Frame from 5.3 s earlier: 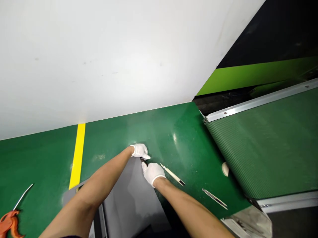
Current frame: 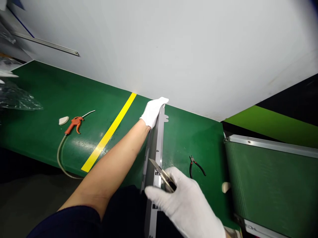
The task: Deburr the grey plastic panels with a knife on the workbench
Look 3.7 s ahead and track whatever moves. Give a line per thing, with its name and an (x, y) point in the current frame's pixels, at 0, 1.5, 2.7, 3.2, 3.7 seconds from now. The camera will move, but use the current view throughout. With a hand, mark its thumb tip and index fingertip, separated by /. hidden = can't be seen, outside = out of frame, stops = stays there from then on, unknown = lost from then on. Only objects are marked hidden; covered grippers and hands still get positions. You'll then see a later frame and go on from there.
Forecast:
grey plastic panel: (155, 169) (153, 158) (162, 139) (185, 129) (189, 169)
cream-handled utility knife: (164, 177) (169, 114) (202, 180) (257, 196) (209, 145)
left hand: (171, 98)/(164, 106) (170, 94)/(163, 107) (169, 196)/(169, 196) unknown
right hand: (151, 190)/(163, 193) (165, 111)/(177, 121) (203, 161)/(194, 173) (244, 183)/(222, 188) (188, 151)/(200, 160)

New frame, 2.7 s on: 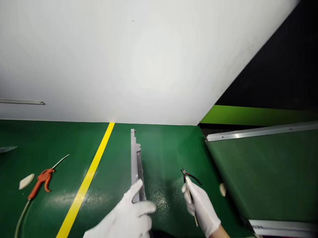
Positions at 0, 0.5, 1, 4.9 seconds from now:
grey plastic panel: (137, 172) (155, 155) (164, 199) (154, 212)
cream-handled utility knife: (191, 200) (229, 201) (174, 166) (171, 199)
right hand: (186, 178)/(184, 193) (217, 192)/(206, 204) (158, 179)/(174, 184) (169, 204)/(185, 215)

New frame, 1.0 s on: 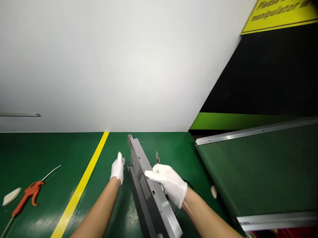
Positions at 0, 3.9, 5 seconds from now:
grey plastic panel: (149, 190) (143, 208) (138, 196)
cream-handled utility knife: (158, 162) (155, 189) (134, 146)
left hand: (123, 150)/(129, 157) (134, 137)/(129, 142) (130, 135)/(127, 141)
right hand: (145, 174)/(158, 178) (152, 192)/(166, 202) (130, 145)/(142, 147)

